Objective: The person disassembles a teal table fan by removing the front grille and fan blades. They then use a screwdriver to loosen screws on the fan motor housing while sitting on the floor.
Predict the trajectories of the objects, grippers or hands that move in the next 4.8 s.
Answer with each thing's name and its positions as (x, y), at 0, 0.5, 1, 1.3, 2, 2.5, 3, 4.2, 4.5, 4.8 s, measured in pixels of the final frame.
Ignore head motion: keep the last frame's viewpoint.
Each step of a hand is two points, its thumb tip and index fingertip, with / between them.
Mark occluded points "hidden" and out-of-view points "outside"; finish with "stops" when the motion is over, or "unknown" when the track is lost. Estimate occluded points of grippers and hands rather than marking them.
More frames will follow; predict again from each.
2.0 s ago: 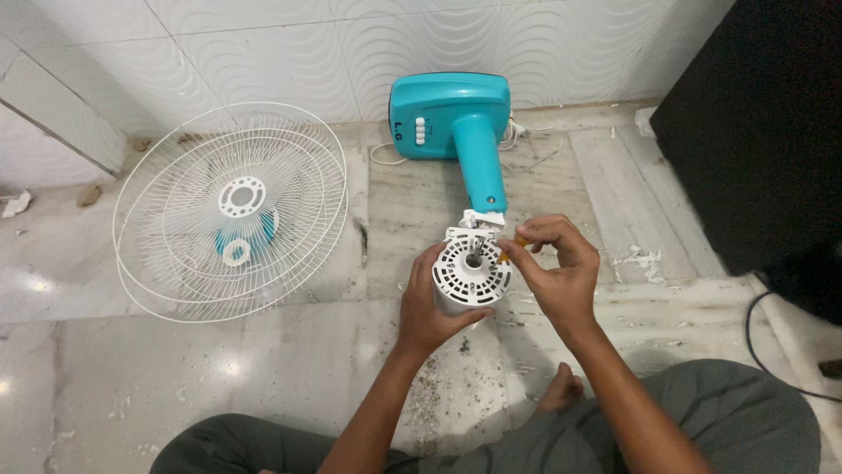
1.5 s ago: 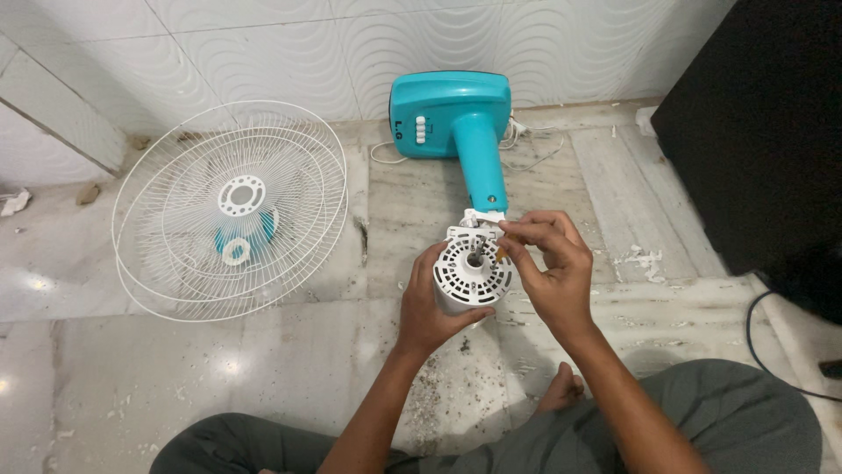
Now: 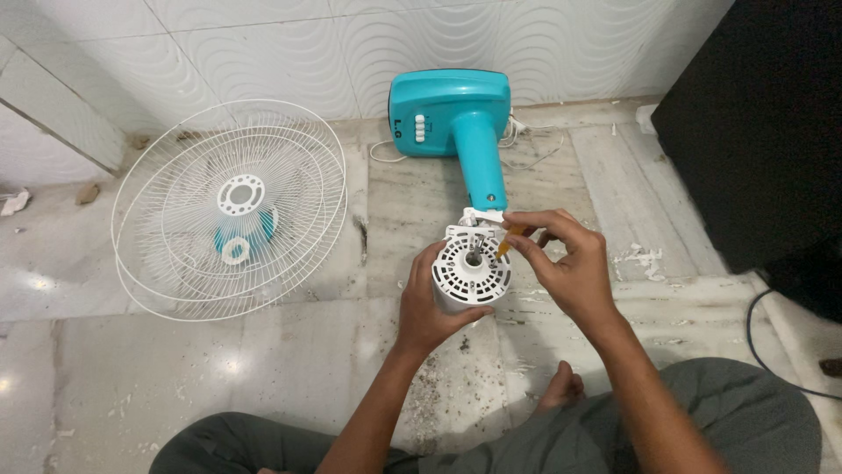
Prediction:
yellow-handled screwdriver: (509, 238) (500, 247) (516, 240) (519, 235) (516, 238) (515, 233) (521, 245) (545, 241) (526, 269) (523, 270)
right hand: (513, 241)/(509, 218) (493, 261)/(489, 238) (522, 232)/(530, 209) (538, 224)/(539, 205) (521, 233)/(538, 216) (517, 235)/(527, 207) (521, 236)/(539, 226) (567, 231)/(556, 212) (502, 264)/(510, 236) (491, 272)/(498, 261)

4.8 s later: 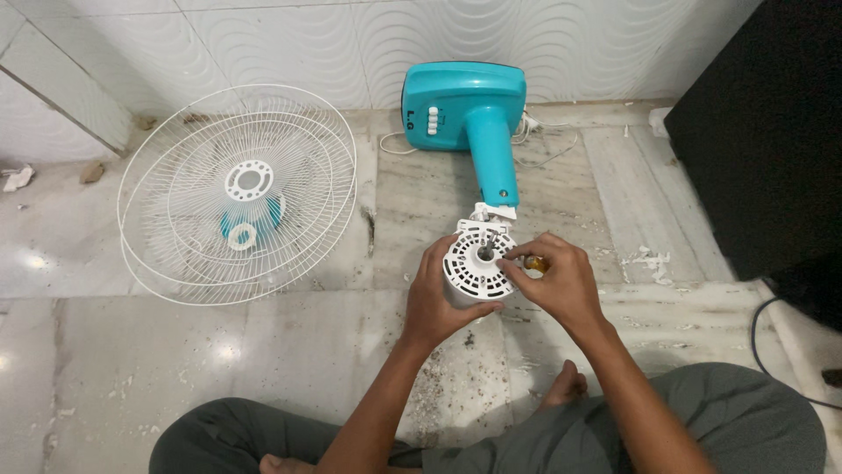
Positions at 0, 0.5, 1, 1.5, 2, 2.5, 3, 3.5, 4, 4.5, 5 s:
yellow-handled screwdriver: (534, 265) (528, 269) (530, 266) (532, 258) (572, 253) (601, 239) (704, 226) (664, 225) (661, 224) (664, 231) (566, 244)
small metal screw: (501, 259) (501, 258) (502, 258) (509, 249) (540, 222) (561, 206) (667, 220) hidden hidden hidden hidden
left hand: (501, 309)/(454, 237) (501, 309)/(454, 237) (501, 307)/(454, 236) (500, 307)/(454, 236) (499, 303)/(451, 234) (495, 301)/(448, 231) (488, 303)/(443, 230) (486, 301)/(439, 231) (487, 301)/(441, 231) (509, 286)/(467, 209) (499, 291)/(451, 205)
right hand: (502, 266)/(509, 255) (503, 269)/(501, 259) (503, 266)/(504, 257) (518, 258)/(515, 244) (550, 228)/(545, 222) (566, 215)/(566, 207) (669, 223)/(672, 214) (653, 232)/(652, 224) (656, 233)/(652, 219) (655, 231)/(657, 222) (535, 244)/(549, 214)

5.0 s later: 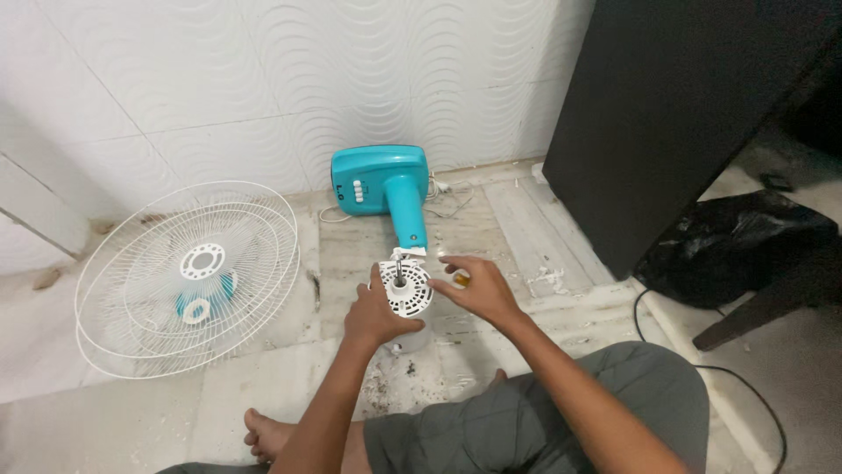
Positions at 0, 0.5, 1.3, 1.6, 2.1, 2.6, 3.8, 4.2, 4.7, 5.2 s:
yellow-handled screwdriver: (460, 279) (434, 283) (436, 280) (440, 276) (436, 263) (425, 279) (414, 278) (416, 279) (412, 277) (407, 277)
left hand: (419, 329)/(370, 264) (422, 327)/(370, 263) (417, 333)/(365, 268) (417, 322)/(368, 264) (417, 324)/(390, 273) stops
right hand: (435, 282)/(444, 258) (413, 297)/(422, 279) (412, 296)/(423, 282) (413, 292)/(421, 279) (430, 262)/(424, 255) (421, 278)/(422, 272) (403, 288)/(400, 280) (409, 291)/(398, 267) (405, 283)/(406, 261) (409, 280)/(402, 257)

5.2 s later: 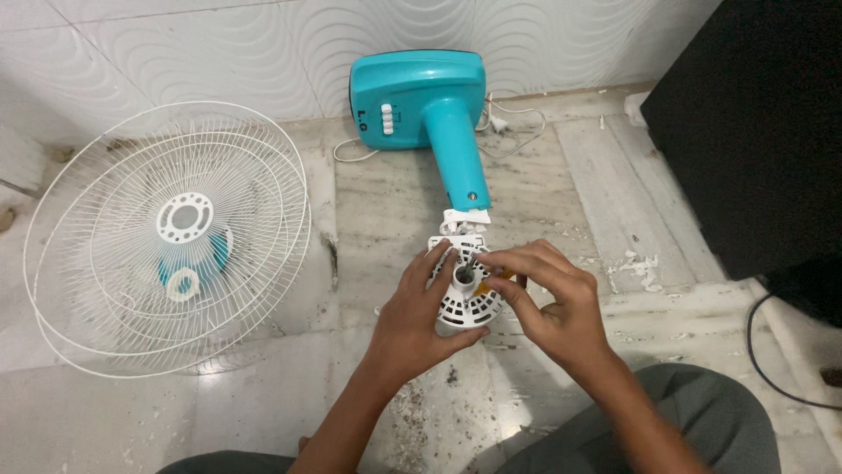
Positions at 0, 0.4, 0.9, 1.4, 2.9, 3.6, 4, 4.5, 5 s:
right hand: (490, 285)/(484, 254) (490, 290)/(505, 267) (497, 286)/(519, 282) (506, 278)/(510, 261) (493, 285)/(488, 273) (492, 286)/(517, 270) (489, 288)/(496, 269) (468, 306)/(502, 282) (477, 297)/(497, 285)

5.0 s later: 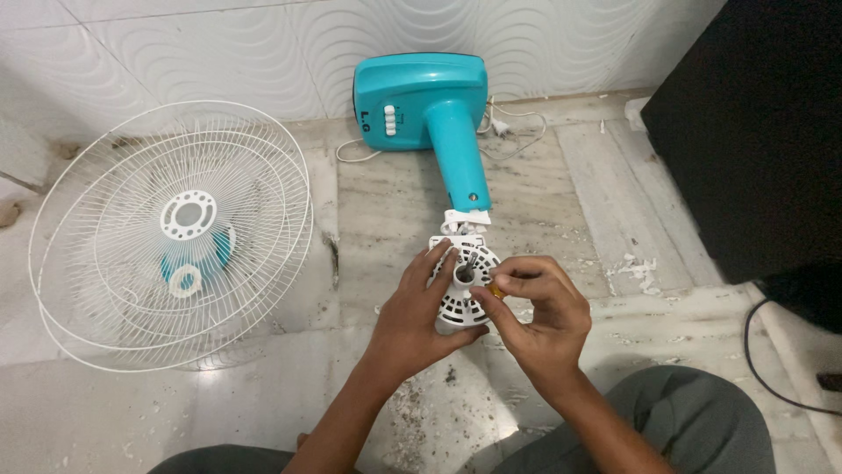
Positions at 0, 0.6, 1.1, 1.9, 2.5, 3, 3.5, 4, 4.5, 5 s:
yellow-handled screwdriver: (495, 290) (477, 291) (478, 301) (494, 278) (499, 286) (487, 283) (496, 277) (484, 278) (484, 281) (517, 274)
left hand: (483, 335)/(454, 251) (482, 336)/(456, 252) (481, 336)/(454, 251) (484, 337)/(453, 250) (484, 336)/(455, 251) (484, 336)/(453, 250) (474, 314)/(446, 252) (443, 310)/(449, 298) (448, 309)/(458, 296) (455, 309)/(455, 298)
right hand: (480, 297)/(500, 285) (480, 295)/(471, 279) (493, 307)/(484, 283) (499, 277)/(506, 254) (489, 293)/(511, 280) (498, 288)/(484, 259) (484, 285)/(503, 253) (478, 287)/(483, 253) (489, 290)/(473, 252) (520, 273)/(527, 253)

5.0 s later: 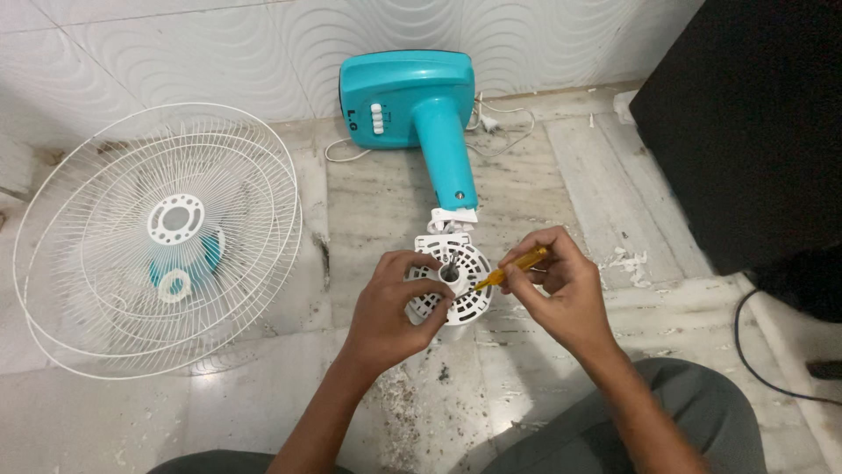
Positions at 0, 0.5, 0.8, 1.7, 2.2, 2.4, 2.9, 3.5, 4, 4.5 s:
yellow-handled screwdriver: (507, 270) (512, 291) (513, 288) (511, 299) (500, 305) stops
right hand: (509, 269)/(516, 248) (514, 308)/(500, 285) (513, 302)/(501, 282) (506, 313)/(497, 295) (496, 319)/(499, 315) (497, 316)/(501, 315) (495, 316)/(500, 314) (497, 314)/(502, 314) (494, 318)/(503, 317) (500, 311)/(503, 313)

